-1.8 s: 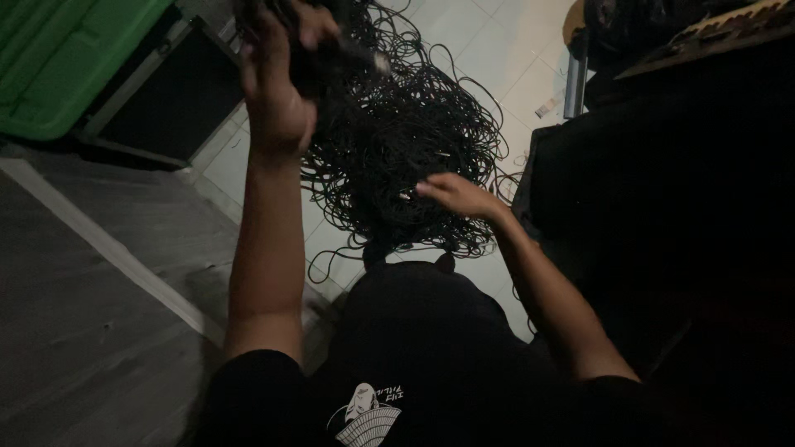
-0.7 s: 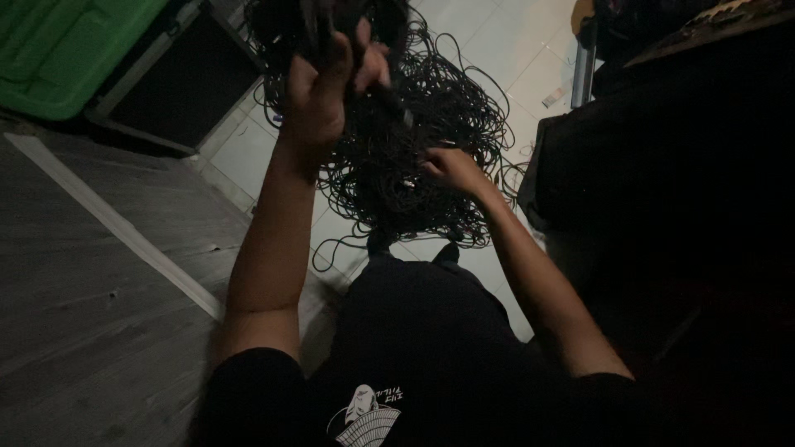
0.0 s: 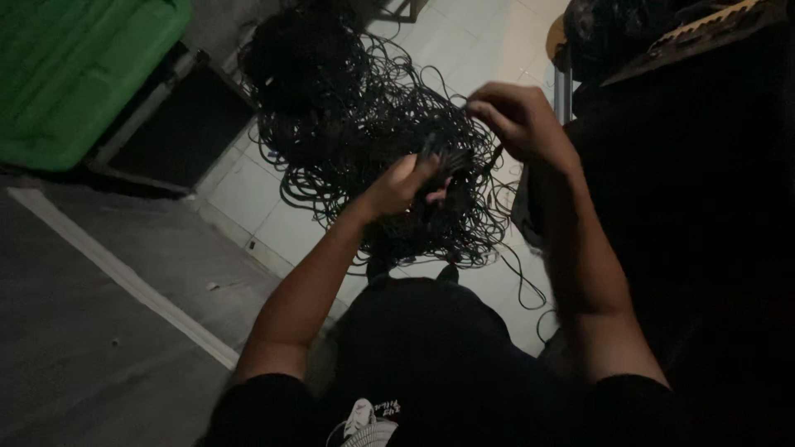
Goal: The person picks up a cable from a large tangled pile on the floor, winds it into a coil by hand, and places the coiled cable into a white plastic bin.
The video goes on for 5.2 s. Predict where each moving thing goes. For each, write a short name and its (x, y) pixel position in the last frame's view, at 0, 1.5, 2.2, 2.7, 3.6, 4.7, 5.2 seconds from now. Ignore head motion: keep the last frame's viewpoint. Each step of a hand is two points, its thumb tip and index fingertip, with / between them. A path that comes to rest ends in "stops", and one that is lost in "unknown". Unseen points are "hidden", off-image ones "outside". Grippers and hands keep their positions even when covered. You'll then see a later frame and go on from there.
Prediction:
black coiled cable with metal connectors: (445, 171) (412, 137) (200, 17) (422, 156) (327, 69) (286, 32) (281, 11)
left hand: (436, 157)/(437, 182) (396, 160)/(411, 159) (210, 18)/(202, 14) (434, 170)/(417, 176) (388, 104)/(367, 123) (239, 66)/(303, 82) (241, 63)/(296, 49)
right hand: (470, 115)/(469, 113) (459, 131)/(460, 135) (462, 198)/(468, 203) (531, 60)/(546, 71) (449, 196)/(456, 195) (445, 163)/(448, 177) (514, 39)/(517, 77)

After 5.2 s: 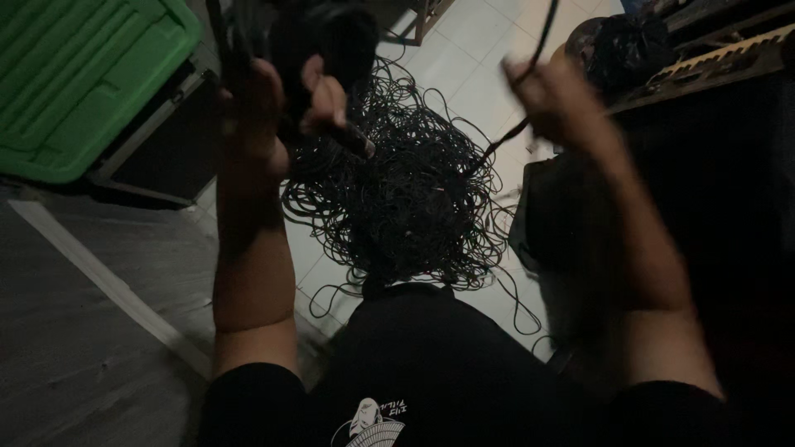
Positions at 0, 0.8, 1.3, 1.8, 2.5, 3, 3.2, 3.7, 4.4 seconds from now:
black coiled cable with metal connectors: (298, 43) (308, 66) (429, 194) (444, 225) (320, 90) (285, 83) (388, 151) (376, 141) (412, 162)
left hand: (262, 88)/(312, 77) (278, 82)/(329, 98) (435, 200)/(423, 216) (447, 232)/(444, 232) (320, 101)/(341, 114) (327, 97)/(318, 127) (403, 168)/(387, 172) (354, 169)/(378, 174) (425, 184)/(413, 187)
right hand: (511, 71)/(514, 106) (442, 199)/(453, 214) (509, 134)/(523, 139) (498, 128)/(504, 131) (414, 231)/(417, 233) (522, 177)/(524, 187) (560, 107)/(561, 120) (442, 173)/(445, 188) (493, 164)/(505, 164)

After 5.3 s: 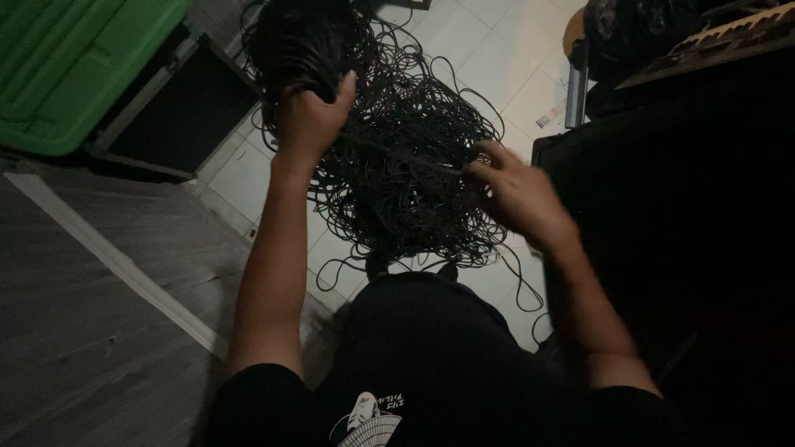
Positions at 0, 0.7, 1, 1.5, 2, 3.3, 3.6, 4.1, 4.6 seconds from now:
black coiled cable with metal connectors: (304, 60) (416, 151) (314, 50) (452, 184) (287, 60) (294, 61) (290, 68) (445, 173) (257, 40)
left hand: (353, 82)/(336, 121) (396, 150)/(408, 179) (310, 62)/(331, 86) (447, 222)/(443, 186) (262, 101)/(307, 83) (270, 95)/(323, 93) (346, 87)/(339, 104) (425, 221)/(434, 217) (297, 57)/(305, 36)
right hand: (470, 203)/(466, 178) (455, 155)/(455, 154) (408, 224)/(414, 224) (490, 133)/(495, 127) (416, 210)/(419, 204) (423, 198)/(418, 197) (454, 201)/(451, 184) (482, 113)/(473, 133) (452, 212)/(459, 214)

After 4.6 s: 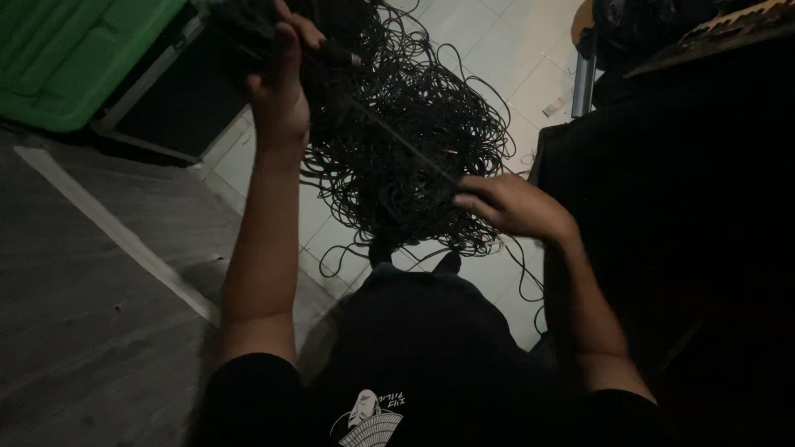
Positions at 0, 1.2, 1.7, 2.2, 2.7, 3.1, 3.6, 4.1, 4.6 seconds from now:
black coiled cable with metal connectors: (255, 31) (302, 51) (462, 183) (352, 61) (302, 64) (455, 173) (294, 46) (382, 108) (464, 212)
left hand: (295, 48)/(303, 26) (370, 70)/(368, 69) (447, 214)/(443, 186) (347, 94)/(365, 91) (372, 102)/(353, 92) (440, 218)/(448, 205) (332, 93)/(335, 68) (405, 143)/(389, 146) (423, 219)/(460, 210)
right hand: (458, 204)/(465, 206) (449, 208)/(464, 213) (473, 128)/(481, 131) (429, 188)/(419, 211) (497, 201)/(488, 192) (469, 118)/(471, 123) (429, 173)/(438, 179) (498, 158)/(485, 151) (458, 136)/(457, 139)

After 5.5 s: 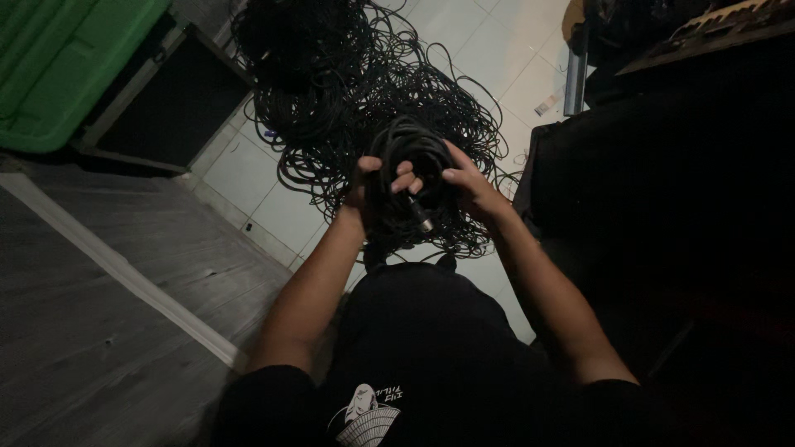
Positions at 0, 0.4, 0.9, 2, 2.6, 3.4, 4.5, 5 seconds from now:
black coiled cable with metal connectors: (410, 165) (425, 153) (418, 158) (445, 152) (437, 152) (446, 152) (430, 140) (416, 135)
left hand: (377, 163)/(397, 169) (399, 145)/(416, 152) (398, 168)/(404, 147) (433, 165)/(429, 145) (431, 166)/(427, 150) (446, 167)/(440, 149) (430, 154)/(417, 139) (418, 141)/(408, 127)
right hand: (449, 172)/(426, 140) (439, 159)/(441, 131) (464, 170)/(457, 165) (459, 153)/(450, 150) (488, 148)/(460, 142) (475, 164)/(472, 137) (455, 165)/(479, 160) (469, 156)/(479, 148)

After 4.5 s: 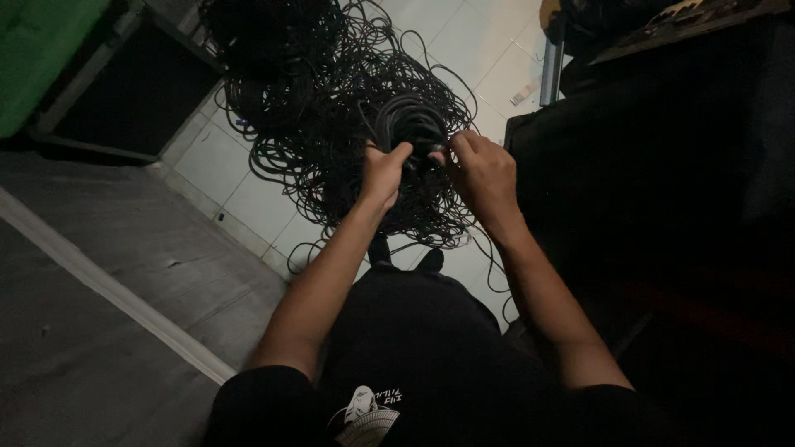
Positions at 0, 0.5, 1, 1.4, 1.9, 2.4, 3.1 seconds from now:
black coiled cable with metal connectors: (407, 132) (393, 126) (429, 149) (435, 149) (481, 134) (497, 60) outside
left hand: (408, 146)/(395, 131) (396, 133)/(385, 120) (417, 155)/(410, 148) (430, 161)/(417, 132) (472, 147)/(469, 106) (494, 65)/(499, 34) outside
right hand: (433, 156)/(457, 151) (446, 148)/(456, 139) (485, 133)/(489, 114) (477, 149)/(470, 123) (500, 142)/(502, 108) (518, 59)/(522, 39) outside

